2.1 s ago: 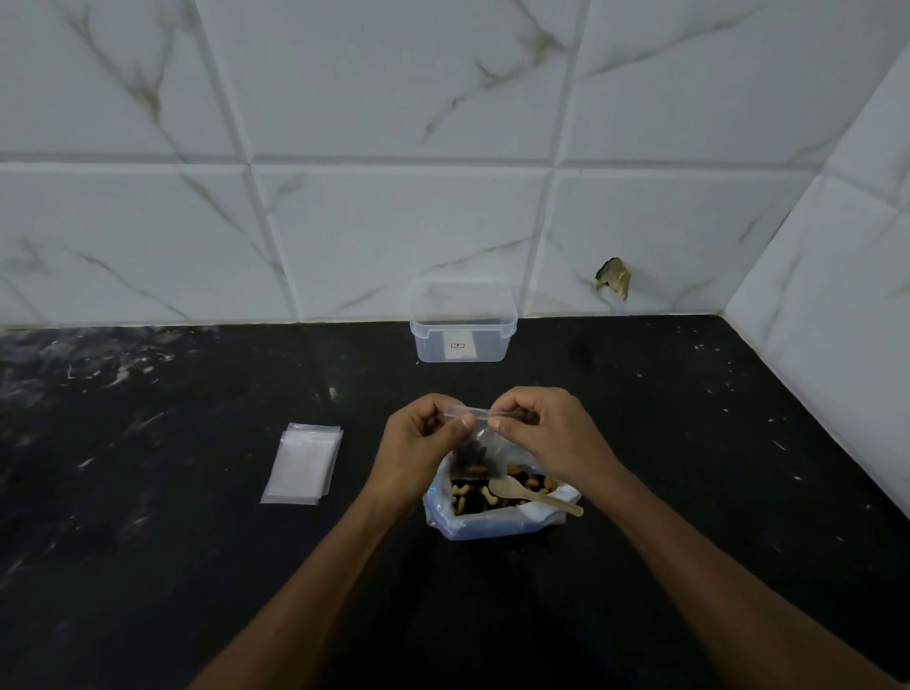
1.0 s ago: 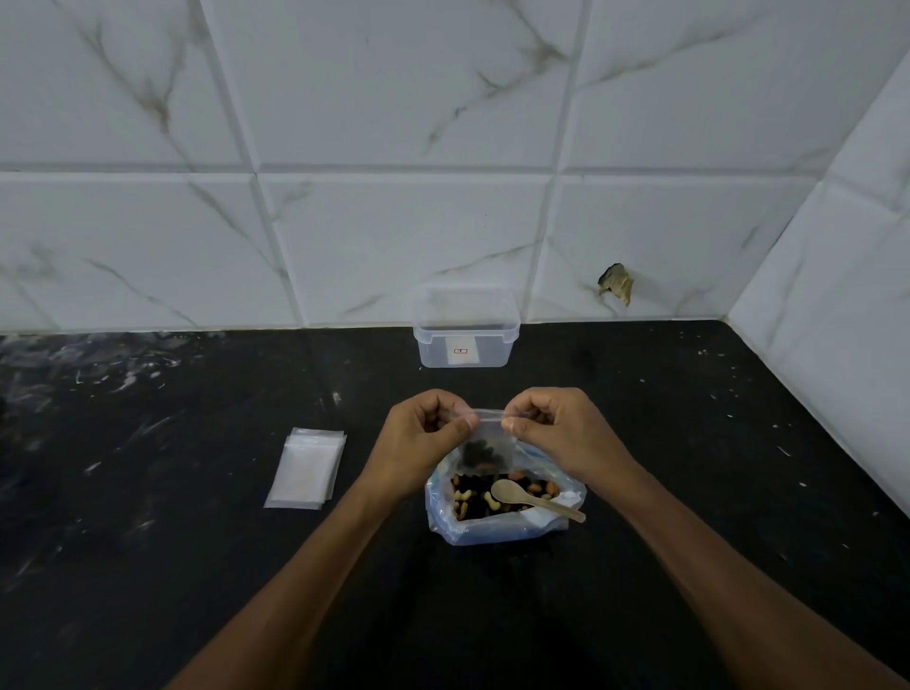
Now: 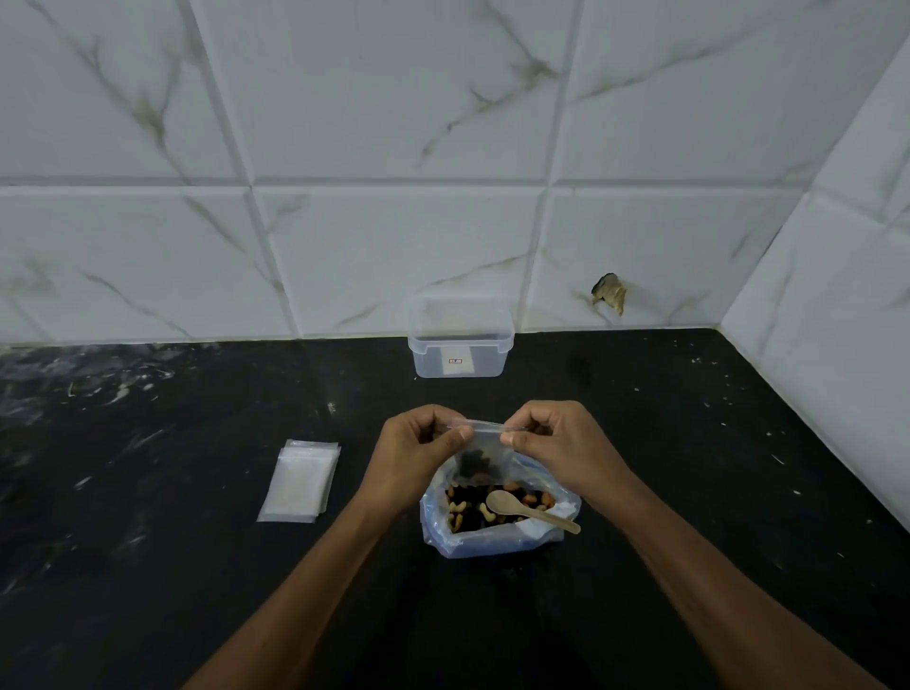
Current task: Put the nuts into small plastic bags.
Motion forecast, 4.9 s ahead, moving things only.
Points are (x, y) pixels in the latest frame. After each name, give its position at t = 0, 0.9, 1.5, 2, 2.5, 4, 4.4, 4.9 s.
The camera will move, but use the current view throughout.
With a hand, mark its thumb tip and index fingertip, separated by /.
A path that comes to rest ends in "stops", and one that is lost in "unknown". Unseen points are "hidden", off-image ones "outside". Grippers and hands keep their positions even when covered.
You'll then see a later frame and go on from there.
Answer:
small clear zip bag: (481, 454) (471, 455) (466, 451) (394, 396) (359, 391) (359, 410) stops
left hand: (463, 431)/(468, 431) (458, 435)/(464, 435) (452, 432)/(459, 434) (365, 418)/(371, 391) (334, 412)/(349, 411) (270, 474)/(281, 463) (279, 458)/(287, 468) (270, 457)/(285, 478)
right hand: (505, 437)/(501, 439) (486, 438)/(480, 430) (470, 481)/(465, 452) (407, 413)/(408, 404) (368, 405)/(369, 401) (312, 493)/(307, 476) (317, 486)/(309, 489) (312, 483)/(315, 482)

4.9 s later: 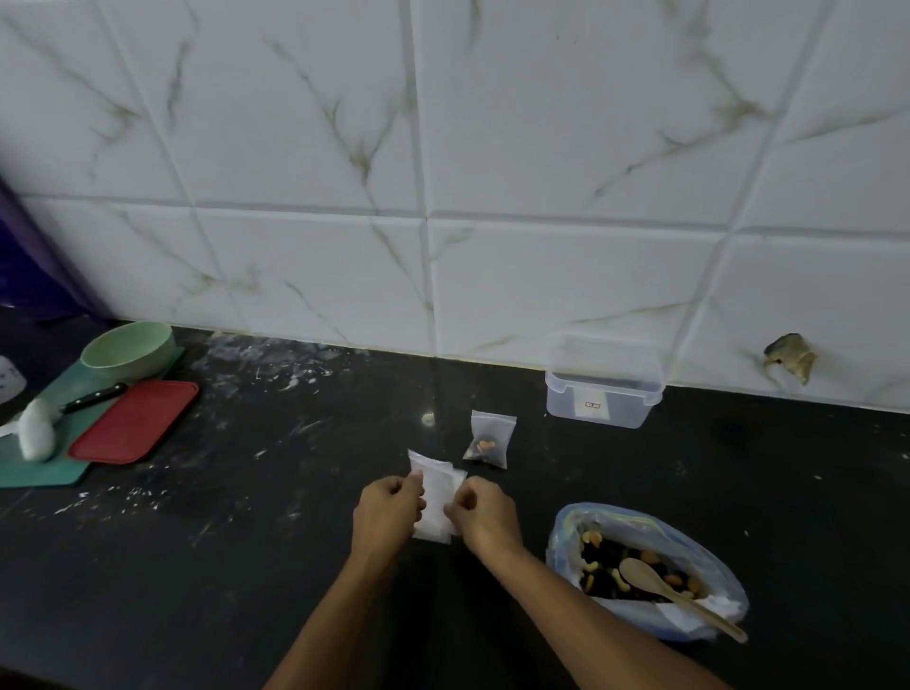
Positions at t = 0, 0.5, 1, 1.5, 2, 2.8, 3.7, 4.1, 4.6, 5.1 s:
small clear zip bag: (434, 495) (529, 466) (631, 515) (643, 537) (669, 536) (615, 509) (617, 561) (616, 557) (619, 561) (600, 540)
small wooden spoon: (678, 598) (678, 598) (678, 598) (678, 598) (678, 598) (678, 598) (703, 579) (706, 585) (651, 580) (654, 591)
left hand: (418, 470)/(427, 494) (510, 448)/(507, 477) (623, 510)/(627, 527) (611, 504)/(610, 521) (696, 586)/(676, 478) (646, 534)/(616, 466) (642, 601)/(623, 515) (638, 596)/(622, 514) (646, 598)/(620, 512) (625, 577)/(608, 500)
right hand: (447, 503)/(451, 504) (539, 494)/(536, 491) (636, 502)/(626, 507) (664, 523)/(672, 547) (671, 512)/(683, 537) (696, 549)/(707, 564) (727, 620)/(713, 594) (721, 597)/(716, 595) (669, 579)/(649, 582) (676, 604)/(657, 600)

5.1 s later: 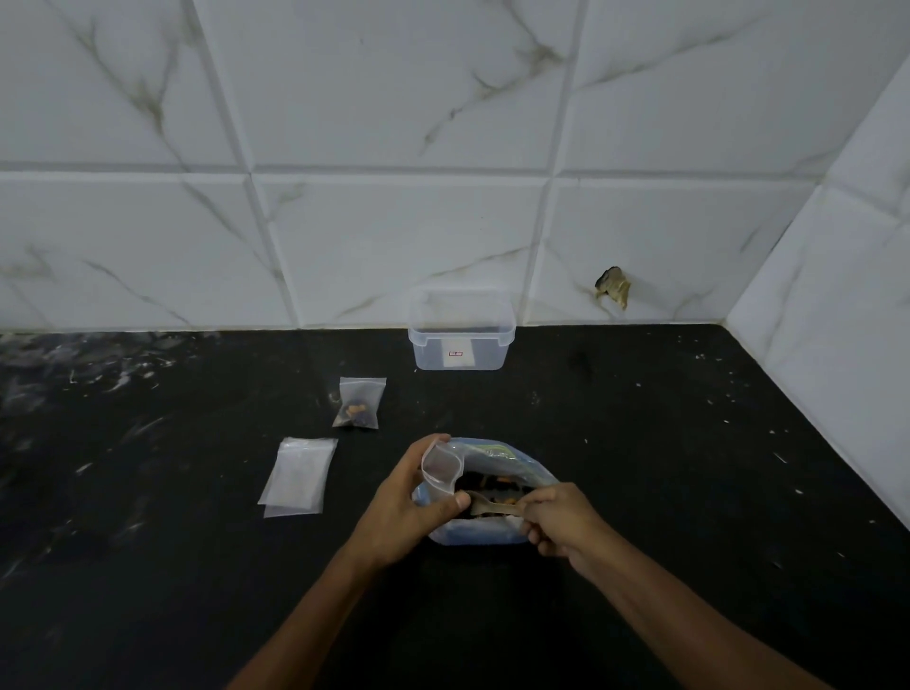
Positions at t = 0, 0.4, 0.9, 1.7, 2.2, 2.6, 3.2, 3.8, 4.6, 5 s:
small clear zip bag: (441, 472) (438, 469) (466, 442) (430, 453) (440, 462) (434, 456) (459, 433) (450, 434) (435, 469) (438, 466)
small wooden spoon: (506, 506) (523, 487) (519, 426) (536, 481) (494, 500) (522, 492) (511, 404) (511, 403) (495, 505) (502, 504)
left hand: (468, 499)/(454, 436) (467, 496)/(447, 430) (500, 466)/(470, 404) (463, 470)/(438, 417) (472, 483)/(450, 430) (467, 474)/(444, 422) (490, 449)/(462, 398) (483, 445)/(455, 403) (469, 485)/(447, 436) (471, 484)/(449, 434)
right hand: (525, 512)/(510, 513) (552, 498)/(538, 491) (559, 421)/(540, 424) (550, 476)/(543, 490) (509, 497)/(497, 499) (551, 495)/(540, 495) (551, 399)/(534, 400) (546, 423)/(535, 413) (525, 499)/(510, 507) (529, 503)/(516, 504)

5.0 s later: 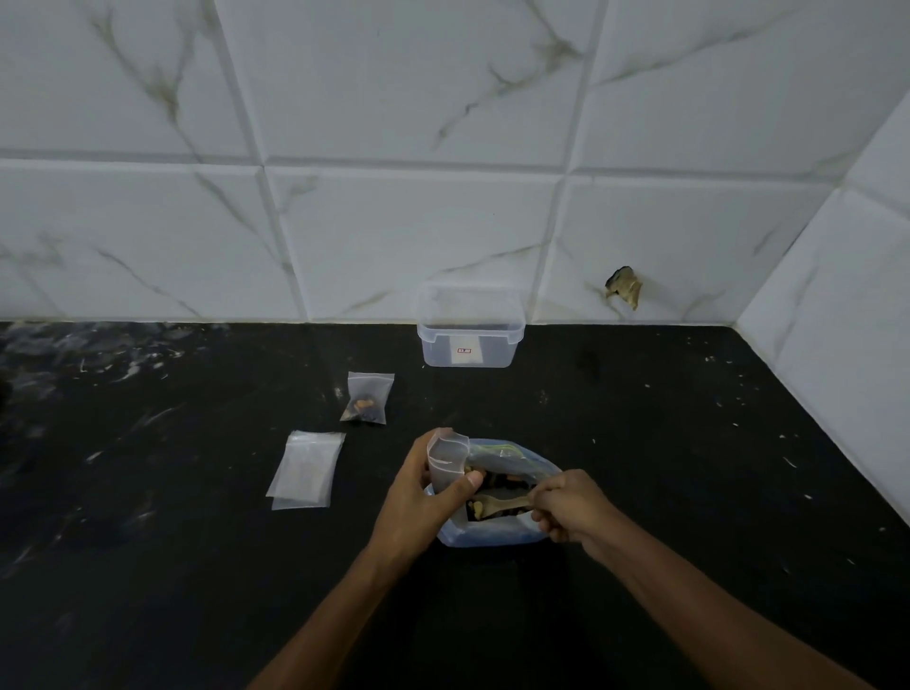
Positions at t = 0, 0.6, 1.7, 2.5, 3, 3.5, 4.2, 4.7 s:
small clear zip bag: (448, 462) (458, 434) (438, 442) (436, 449) (461, 433) (477, 435) (455, 439) (485, 435)
small wooden spoon: (513, 502) (552, 403) (547, 463) (514, 498) (552, 412) (513, 429) (545, 499) (534, 506)
left hand: (481, 481)/(459, 430) (486, 452)/(459, 398) (469, 454)/(442, 407) (465, 461)/(442, 414) (487, 447)/(461, 398) (504, 445)/(481, 406) (482, 451)/(459, 408) (514, 462)/(491, 404)
right hand: (537, 501)/(524, 502) (594, 408)/(577, 407) (567, 464)/(555, 468) (537, 504)/(524, 503) (591, 420)/(574, 417) (529, 469)/(523, 453) (564, 495)/(553, 507) (491, 442)/(488, 417)

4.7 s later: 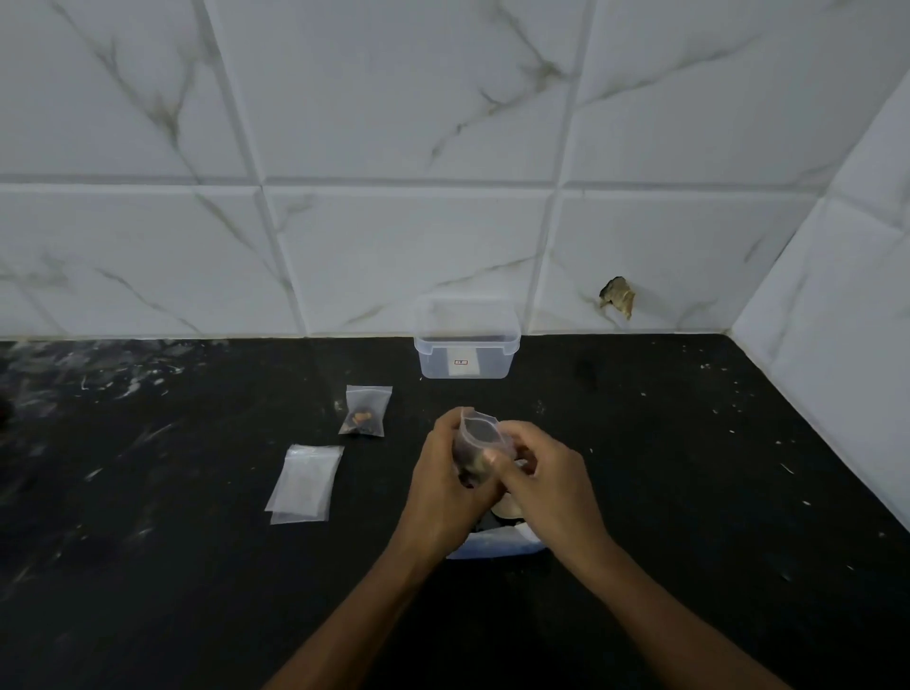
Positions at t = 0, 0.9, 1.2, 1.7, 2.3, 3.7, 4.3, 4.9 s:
small clear zip bag: (479, 445) (483, 456) (486, 459) (484, 460) (473, 455) (371, 415) (368, 418) (369, 422)
left hand: (509, 472)/(485, 414) (477, 432)/(483, 432) (483, 433)/(488, 436) (458, 433)/(464, 441) (445, 430)/(452, 439) (353, 430)/(364, 436) (278, 476)/(286, 450) (276, 511)/(295, 488)
right hand: (485, 452)/(482, 428) (494, 436)/(487, 434) (495, 435)/(488, 435) (513, 443)/(506, 440) (501, 432)/(491, 437) (375, 427)/(378, 428) (361, 445)/(360, 448) (317, 507)/(321, 506)

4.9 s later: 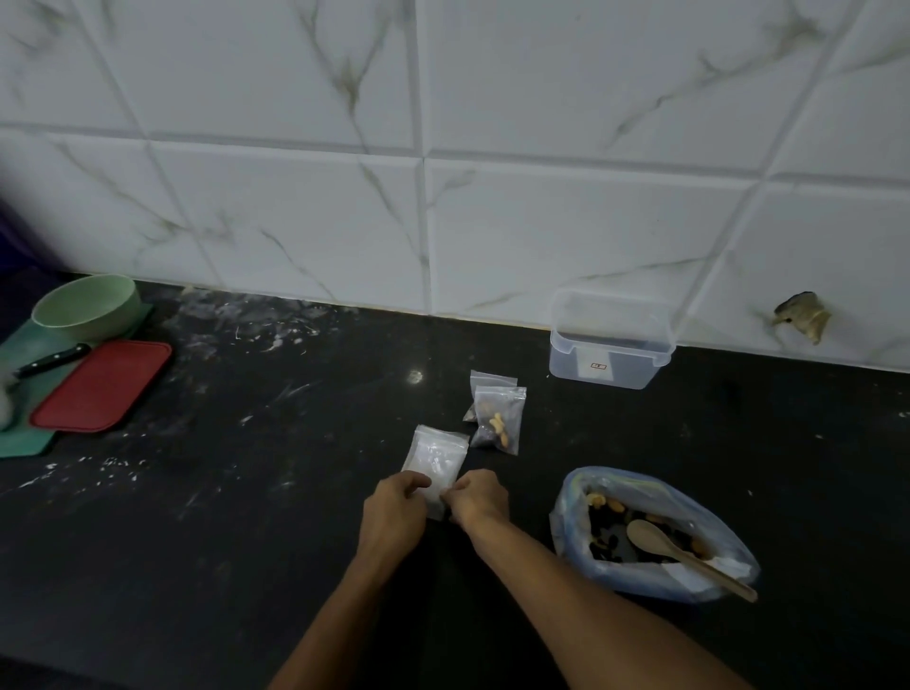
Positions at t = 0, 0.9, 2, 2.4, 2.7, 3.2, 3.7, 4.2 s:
small clear zip bag: (434, 467) (567, 444) (679, 526) (654, 503) (607, 496) (596, 533) (612, 542) (603, 532)
small wooden spoon: (687, 559) (687, 559) (687, 559) (687, 559) (688, 557) (672, 550) (631, 555) (665, 551)
left hand: (410, 493)/(426, 472) (558, 447)/(563, 458) (724, 597)/(669, 449) (687, 533)/(677, 467) (652, 524)/(622, 448) (639, 570)/(618, 484) (643, 573)/(649, 503) (641, 561)/(630, 488)
right hand: (444, 495)/(446, 494) (593, 476)/(594, 483) (678, 488)/(685, 506) (690, 462)/(690, 486) (705, 565)/(708, 556) (700, 563)/(691, 556) (650, 562)/(641, 565) (699, 562)/(687, 561)

